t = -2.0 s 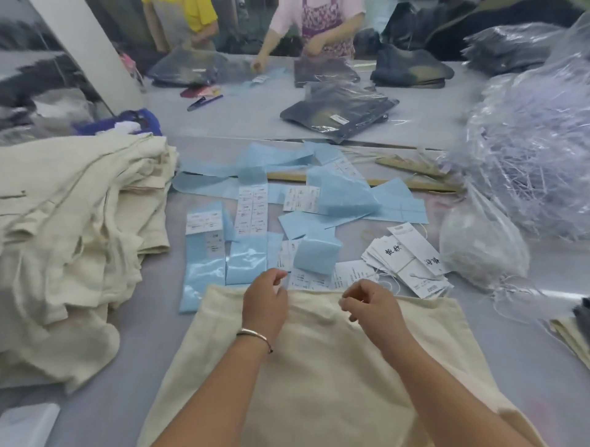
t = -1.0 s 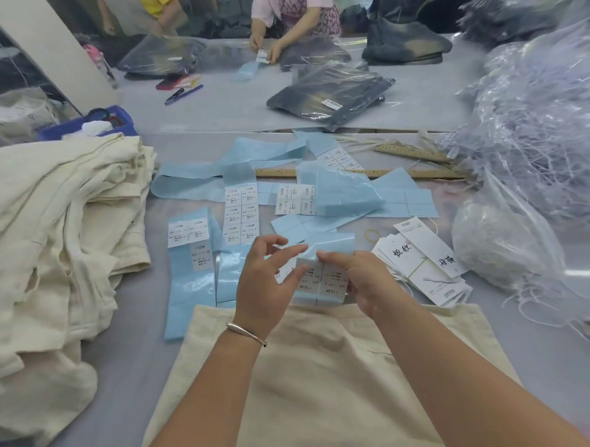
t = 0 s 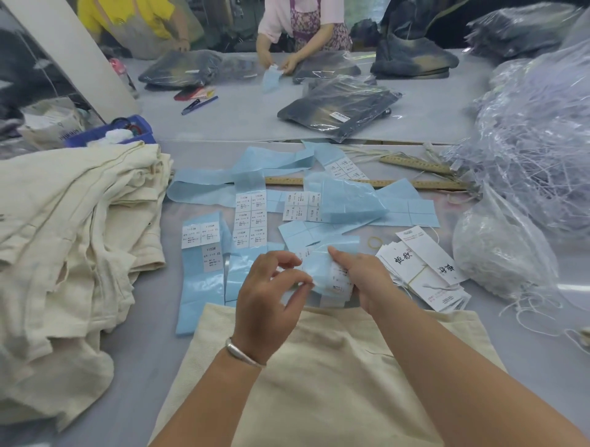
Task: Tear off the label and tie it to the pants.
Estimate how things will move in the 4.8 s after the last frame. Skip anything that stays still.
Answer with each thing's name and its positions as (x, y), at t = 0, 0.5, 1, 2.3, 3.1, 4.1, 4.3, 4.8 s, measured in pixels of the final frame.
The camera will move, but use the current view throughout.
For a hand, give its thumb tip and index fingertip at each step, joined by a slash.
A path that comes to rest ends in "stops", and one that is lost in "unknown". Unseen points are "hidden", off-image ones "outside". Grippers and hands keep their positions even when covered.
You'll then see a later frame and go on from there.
small white sticker label: (297, 281) (300, 314) (381, 386) (324, 329) outside outside outside outside
white hang tag with calligraphy: hidden hidden hidden (439, 281) outside outside outside outside
left hand: (305, 277)/(304, 276) (293, 338)/(276, 321) (357, 394)/(353, 387) (315, 356)/(314, 339) outside outside outside outside
right hand: (327, 246)/(330, 257) (329, 309)/(323, 318) (389, 364)/(399, 380) (451, 261)/(434, 256) outside/(502, 435) outside outside outside

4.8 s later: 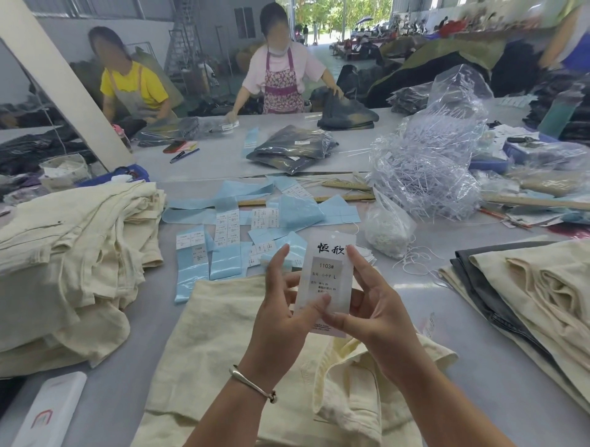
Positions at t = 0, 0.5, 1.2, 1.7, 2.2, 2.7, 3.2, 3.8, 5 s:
small white sticker label: (324, 281) (334, 286) (353, 336) (357, 358) (328, 325) (331, 326) hidden hidden (326, 355)
white hang tag with calligraphy: (325, 284) (334, 287) (351, 343) (358, 362) (330, 322) (335, 323) (313, 337) (326, 348) (327, 355)
thin white tag string: hidden hidden hidden hidden (420, 263) (393, 250) (342, 272) (339, 297) (351, 285)
left hand: (327, 293)/(293, 241) (334, 302)/(304, 249) (347, 340)/(348, 317) (368, 325)/(367, 310) (330, 284)/(329, 303) (342, 286)/(341, 295) (323, 279)/(337, 285) (331, 289)/(334, 301) (318, 298)/(325, 303)
right hand: (322, 317)/(348, 246) (330, 309)/(334, 257) (346, 272)/(356, 265) (361, 283)/(363, 291) (421, 271)/(423, 265) (395, 250)/(397, 252) (349, 277)/(339, 262) (364, 299)/(347, 289) (352, 278)/(352, 284)

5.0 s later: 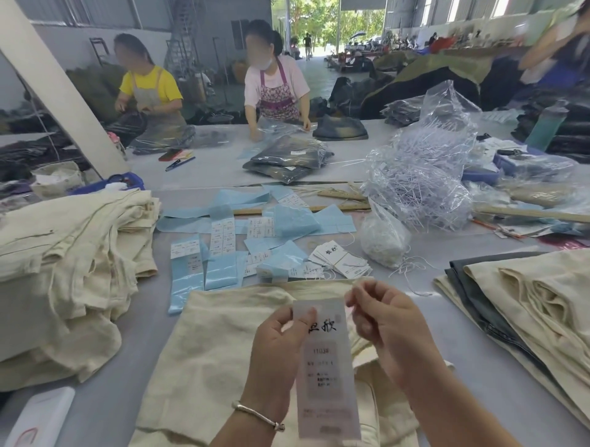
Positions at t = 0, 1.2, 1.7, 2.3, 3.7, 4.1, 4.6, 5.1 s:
small white sticker label: (324, 369) (337, 383) (340, 389) (337, 411) (348, 384) (346, 383) hidden hidden
white hang tag with calligraphy: (324, 369) (335, 372) (337, 379) (336, 400) (340, 381) (340, 381) (359, 342) (412, 365)
thin white tag string: (348, 297) (371, 304) (388, 320) (366, 359) (349, 320) (346, 319) (351, 319) (404, 308)
left hand: (315, 310)/(322, 315) (340, 337)/(351, 317) (354, 336)/(359, 338) (375, 359)/(364, 371) (344, 320)/(357, 322) (344, 320)/(356, 324) (351, 322)/(351, 319) (401, 308)/(409, 306)
right hand: (350, 290)/(349, 296) (383, 265)/(391, 278) (396, 298)/(394, 294) (358, 352)/(354, 358) (345, 318)/(364, 327) (343, 318)/(358, 325) (344, 321)/(350, 325) (399, 313)/(393, 311)

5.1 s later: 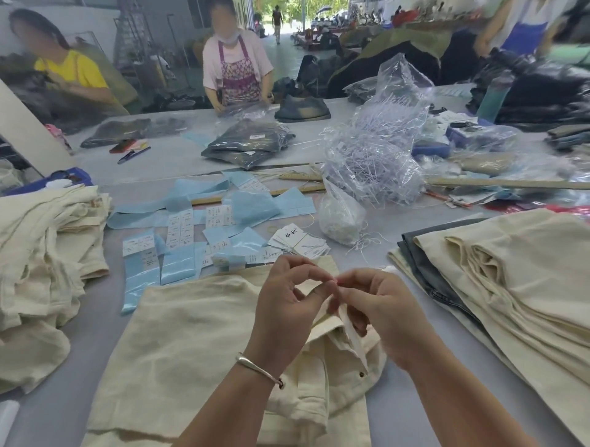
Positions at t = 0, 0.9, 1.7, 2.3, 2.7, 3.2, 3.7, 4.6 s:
white hang tag with calligraphy: (353, 336) (428, 332) (428, 332) (428, 332) (412, 321) (427, 363) (426, 370) (421, 379)
thin white tag string: (335, 284) (349, 324) (367, 337) (367, 335) (376, 330) (379, 342) (379, 344) (396, 326)
left hand: (333, 283)/(335, 281) (344, 348)/(349, 345) (359, 354)/(365, 338) (361, 346)/(357, 357) (364, 332)/(363, 344) (365, 329)/(369, 319) (375, 335)/(380, 334) (394, 327)/(396, 328)
right hand: (332, 289)/(326, 287) (343, 297)/(347, 297) (374, 339)/(372, 344) (376, 335)/(363, 329) (418, 330)/(412, 323) (403, 365)/(399, 358) (385, 375)/(393, 370) (398, 328)/(398, 326)

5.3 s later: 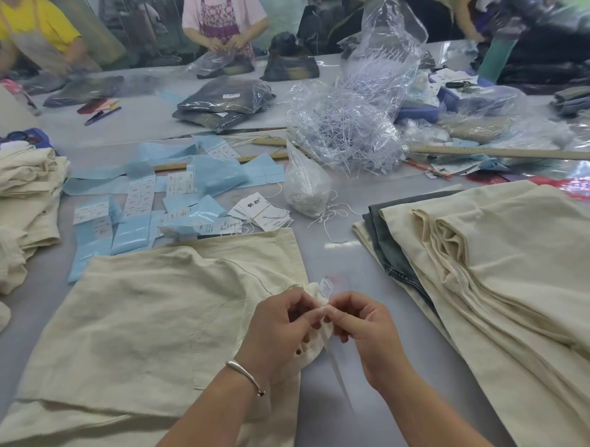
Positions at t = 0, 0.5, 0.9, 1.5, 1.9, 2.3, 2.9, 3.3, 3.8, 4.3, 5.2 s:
beige pants: (171, 341) (171, 341) (166, 339) (159, 347) (140, 355) (157, 380) (177, 319) (459, 422) hidden (581, 324) hidden
white hang tag with calligraphy: (336, 369) (330, 351) (313, 342) (313, 342) (313, 342) (313, 342) hidden hidden hidden hidden hidden
thin white tag string: (325, 313) (307, 320) hidden hidden hidden hidden hidden hidden hidden hidden hidden
left hand: (322, 311)/(320, 315) (306, 317)/(296, 314) (116, 325)/(106, 315) (55, 357)/(79, 347) (4, 345)/(32, 320) (46, 360)/(78, 378) (94, 255)/(153, 265) (337, 374)/(365, 351) outside (472, 284)/(471, 258) outside
right hand: (323, 311)/(325, 314) (315, 314)/(313, 319) (229, 290)/(251, 249) (238, 291)/(238, 266) (234, 315)/(248, 257) (207, 302)/(195, 308) (280, 243)/(266, 248) outside/(579, 284) unknown

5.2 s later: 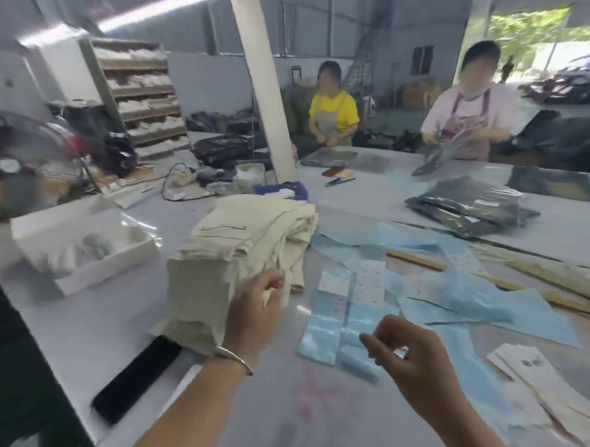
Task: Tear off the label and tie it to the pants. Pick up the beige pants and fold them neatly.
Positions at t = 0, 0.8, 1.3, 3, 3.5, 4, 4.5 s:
beige pants: (235, 235) (212, 205) (224, 242) hidden hidden hidden outside
left hand: (278, 291)/(284, 281) (238, 230)/(237, 229) (202, 222)/(200, 238) unknown
right hand: (360, 343)/(380, 357) (268, 221)/(260, 233) (268, 209)/(247, 224) unknown

